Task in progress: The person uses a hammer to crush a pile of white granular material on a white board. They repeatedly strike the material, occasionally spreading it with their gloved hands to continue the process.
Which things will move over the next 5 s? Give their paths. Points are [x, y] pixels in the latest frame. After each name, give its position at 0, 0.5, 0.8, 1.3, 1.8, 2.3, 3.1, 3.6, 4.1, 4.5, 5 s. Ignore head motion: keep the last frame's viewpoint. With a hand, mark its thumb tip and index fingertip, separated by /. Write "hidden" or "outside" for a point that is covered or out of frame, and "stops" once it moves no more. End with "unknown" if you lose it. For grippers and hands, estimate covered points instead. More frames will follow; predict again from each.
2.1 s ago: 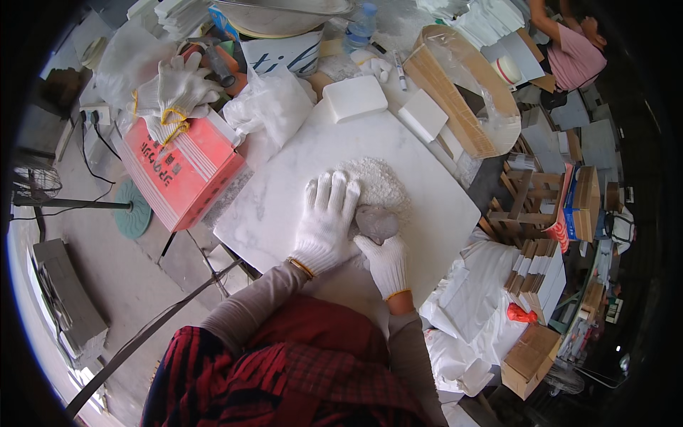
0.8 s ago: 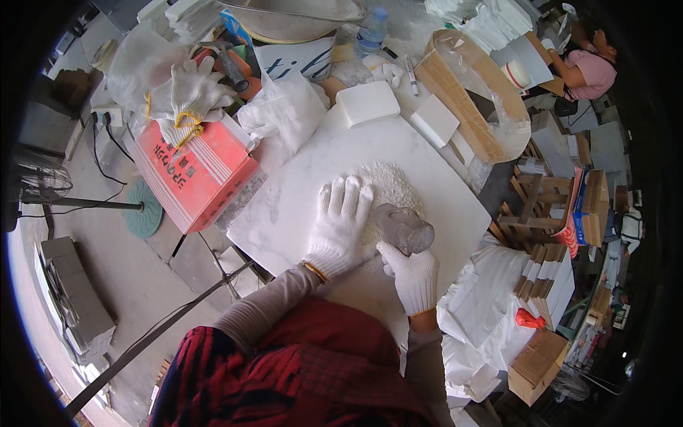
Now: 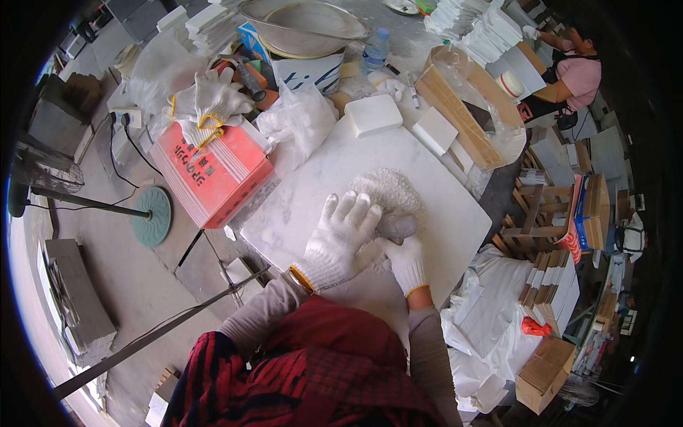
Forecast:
metal-headed hammer: [397, 226] [393, 224] [392, 224] [347, 222] [392, 226] [433, 283] [424, 322] [414, 321] [414, 325] [418, 324] [426, 325]
pile of white granules: [386, 195] [386, 195] [386, 195] [386, 195] [383, 201] [390, 215] [381, 214] [378, 228] [377, 224] [377, 201] [380, 205]
left hand: [373, 249]/[374, 206] [328, 225]/[318, 194] [274, 217]/[271, 195] [296, 229]/[291, 201] [345, 299]/[364, 246] [344, 299]/[368, 265] [417, 256]/[436, 236] [442, 204]/[449, 178] [430, 184]/[435, 165] [470, 237]/[483, 212] [424, 245]/[424, 219]
right hand: [377, 239]/[387, 234] [377, 240]/[386, 241] [373, 241]/[384, 243] [338, 243]/[351, 237] [380, 236]/[391, 232] [416, 290]/[417, 289] [409, 321]/[406, 324] [399, 319]/[402, 319] [401, 321]/[402, 322] [404, 323]/[409, 321] [411, 323]/[413, 326]

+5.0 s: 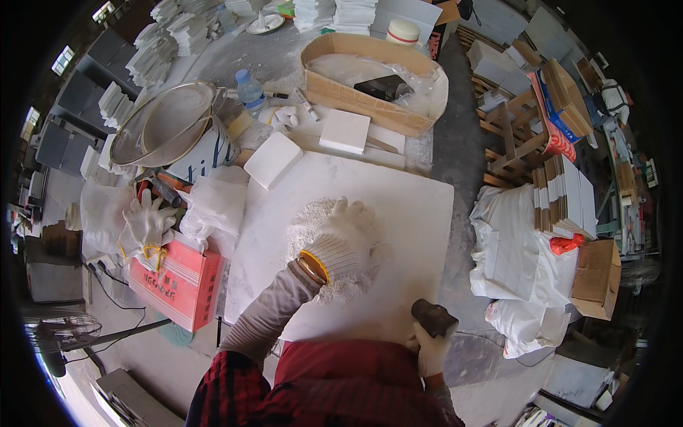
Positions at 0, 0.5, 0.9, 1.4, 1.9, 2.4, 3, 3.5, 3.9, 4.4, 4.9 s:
metal-headed hammer: [433, 318] [435, 317] [435, 314] [439, 313] [398, 279] [347, 242] [354, 244] [357, 244] [348, 247] stops
pile of white granules: [326, 235] [330, 229] [331, 249] [318, 232] [330, 245] [313, 232] stops
left hand: [384, 253]/[373, 226] [359, 282]/[349, 249] [283, 258]/[257, 232] [362, 280]/[342, 238] [336, 287]/[292, 241] [343, 275]/[300, 234] unknown
right hand: [417, 324]/[421, 324] [419, 323]/[420, 326] [419, 321]/[418, 325] [421, 319]/[422, 324] [383, 292]/[385, 295] [335, 263]/[346, 258] [339, 264]/[346, 264] [340, 264]/[350, 264] [334, 266]/[343, 264] stops

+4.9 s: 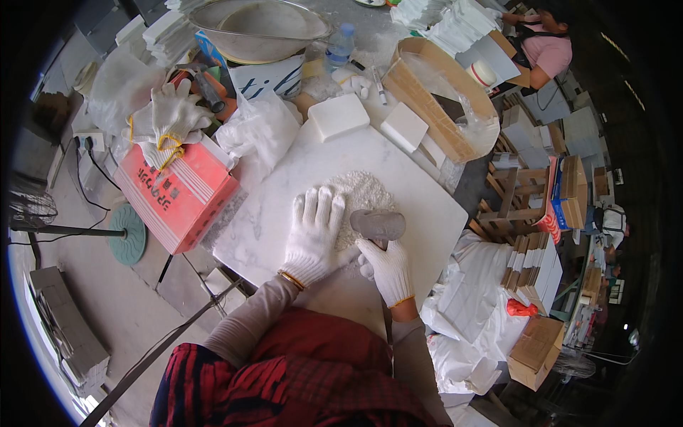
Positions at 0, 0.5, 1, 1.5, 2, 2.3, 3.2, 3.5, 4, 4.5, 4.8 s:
metal-headed hammer: [378, 226] [377, 224] [382, 225] [376, 225] [376, 226] [368, 229] [365, 234] [380, 226] [382, 225] [380, 226] [368, 229]

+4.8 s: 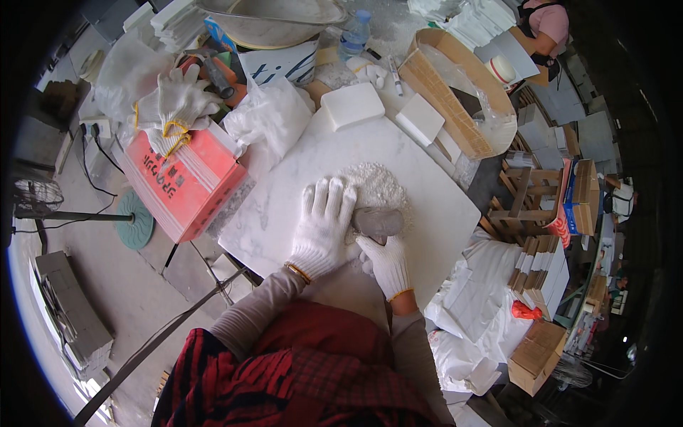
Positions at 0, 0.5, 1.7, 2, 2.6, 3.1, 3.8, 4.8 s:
metal-headed hammer: [378, 223] [372, 223] [393, 223] [377, 226] [380, 219] [380, 221] [387, 230] [388, 230]
right hand: [358, 236]/[363, 242] [355, 239]/[365, 239] [368, 236]/[370, 236] [360, 239]/[367, 238] [362, 236]/[366, 238] [361, 236]/[366, 237] [367, 247]/[374, 239] [366, 242]/[371, 240]

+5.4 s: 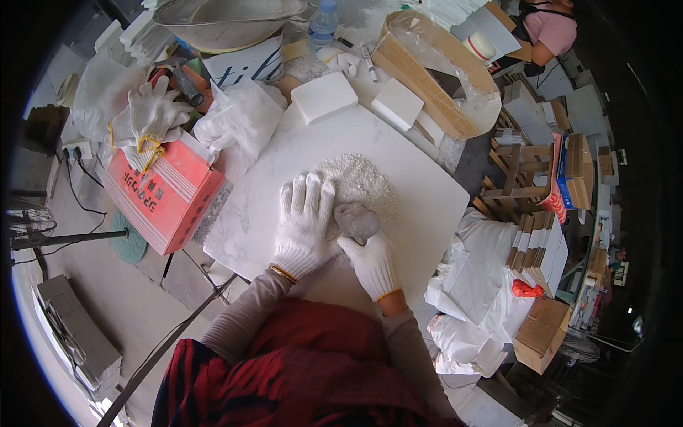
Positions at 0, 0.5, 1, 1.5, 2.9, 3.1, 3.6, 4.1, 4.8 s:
metal-headed hammer: [356, 221] [351, 224] [359, 225] [364, 225] [373, 221] [358, 216] [412, 287] [411, 296] [405, 291]
pile of white granules: [357, 187] [357, 187] [357, 187] [357, 187] [357, 187] [357, 187] [357, 187] [346, 198] [335, 184]
left hand: [345, 234]/[327, 181] [338, 235]/[325, 182] [342, 232]/[327, 179] [344, 236]/[327, 181] [343, 230]/[327, 180] [344, 230]/[329, 181] [282, 228]/[273, 183] [326, 293]/[329, 247] [365, 248]/[387, 226]
right hand: [342, 239]/[353, 228] [339, 239]/[354, 229] [343, 239]/[353, 231] [345, 241]/[354, 235] [350, 241]/[355, 233] [342, 234]/[350, 231] [394, 296]/[394, 296] [395, 302]/[391, 302] [390, 299]/[385, 299]

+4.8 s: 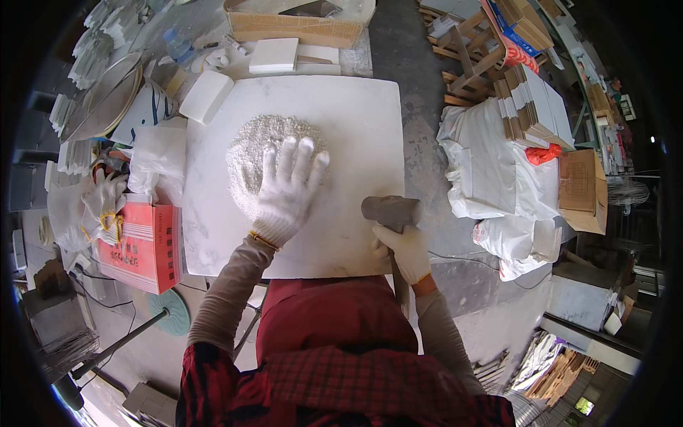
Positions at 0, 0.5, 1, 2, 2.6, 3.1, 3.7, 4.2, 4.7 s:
metal-headed hammer: [391, 212] [422, 244] [380, 251] [390, 247] [395, 246] [399, 243] [400, 239] [399, 237] [389, 227]
pile of white granules: [265, 155] [276, 171] [276, 171] [267, 163] [290, 175] [290, 171] [277, 172] [269, 161] [271, 158]
left hand: [320, 192]/[322, 159] [389, 239]/[396, 211] [385, 163]/[382, 131] [346, 120]/[328, 93] [280, 127]/[266, 107] [271, 138]/[266, 120] [307, 147]/[285, 117] [346, 185]/[333, 154] [329, 192]/[320, 156]
right hand: [377, 229]/[376, 231] [403, 259]/[404, 247] [369, 263]/[377, 252] [379, 260]/[380, 259] [383, 260]/[387, 255] [386, 260]/[388, 253] [387, 255]/[387, 249] [387, 252]/[386, 251] [373, 241]/[374, 244]

